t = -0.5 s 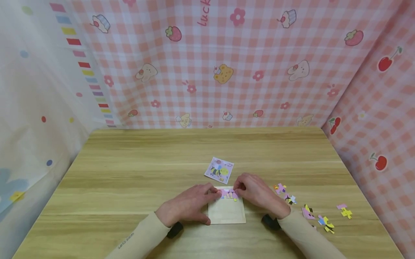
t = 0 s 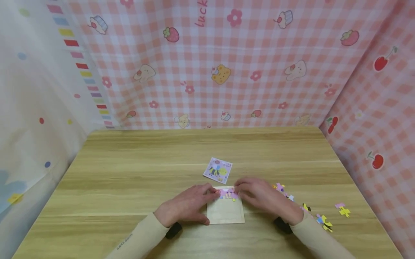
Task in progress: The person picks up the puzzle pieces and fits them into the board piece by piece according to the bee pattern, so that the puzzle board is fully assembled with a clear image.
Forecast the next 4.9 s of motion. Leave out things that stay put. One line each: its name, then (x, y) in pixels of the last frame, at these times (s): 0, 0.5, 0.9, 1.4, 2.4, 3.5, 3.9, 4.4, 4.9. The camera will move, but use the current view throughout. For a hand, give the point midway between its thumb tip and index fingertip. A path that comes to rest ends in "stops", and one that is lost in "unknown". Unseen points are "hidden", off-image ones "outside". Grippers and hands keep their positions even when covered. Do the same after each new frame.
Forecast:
right hand: (235, 191) (233, 200) (234, 200) (234, 201) (269, 179) (274, 180) (269, 181) (279, 179) (288, 181)

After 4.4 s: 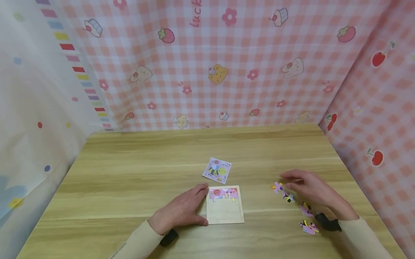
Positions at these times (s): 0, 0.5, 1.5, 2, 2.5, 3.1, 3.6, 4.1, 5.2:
pink puzzle piece with white wing and bee tail: (289, 197) (289, 197) (289, 197) (288, 196) (287, 196) (286, 196) (282, 195) (274, 191) (254, 194)
right hand: (278, 178) (287, 180) (289, 191) (281, 193) (280, 194) (282, 193) (280, 190) (271, 186) (253, 187)

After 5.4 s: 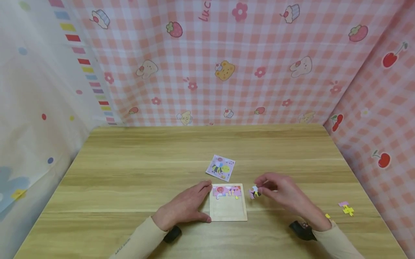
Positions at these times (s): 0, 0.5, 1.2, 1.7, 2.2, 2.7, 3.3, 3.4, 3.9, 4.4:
pink puzzle piece with white wing and bee tail: (254, 192) (245, 192) (232, 194) (223, 195) (220, 198) stops
right hand: (254, 185) (245, 186) (233, 190) (225, 190) (220, 193) (218, 196) (219, 196) (220, 195) (224, 202) (223, 206)

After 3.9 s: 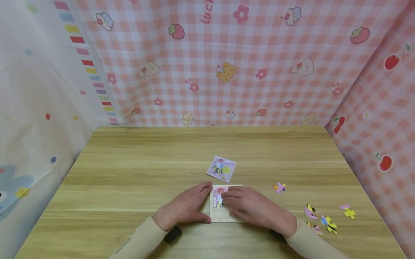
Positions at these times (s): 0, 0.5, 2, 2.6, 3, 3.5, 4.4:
right hand: (224, 203) (223, 207) (266, 180) (290, 179) (309, 181) (319, 201) (319, 217)

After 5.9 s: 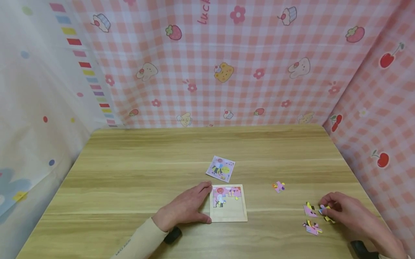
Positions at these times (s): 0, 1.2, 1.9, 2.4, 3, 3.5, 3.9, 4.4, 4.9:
blue, yellow and black striped puzzle piece: (326, 213) (298, 191) (280, 186) (270, 188) (256, 193) (246, 193) (239, 194) (232, 198) (229, 201)
right hand: (314, 204) (293, 183) (278, 178) (267, 181) (253, 186) (244, 186) (238, 187) (232, 188) (228, 190)

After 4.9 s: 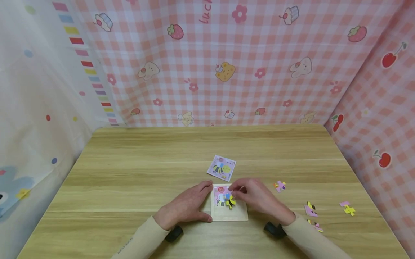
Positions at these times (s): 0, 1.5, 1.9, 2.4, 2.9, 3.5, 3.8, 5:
right hand: (229, 189) (232, 190) (234, 196) (233, 203) (231, 209) (230, 208) (230, 208) (242, 191)

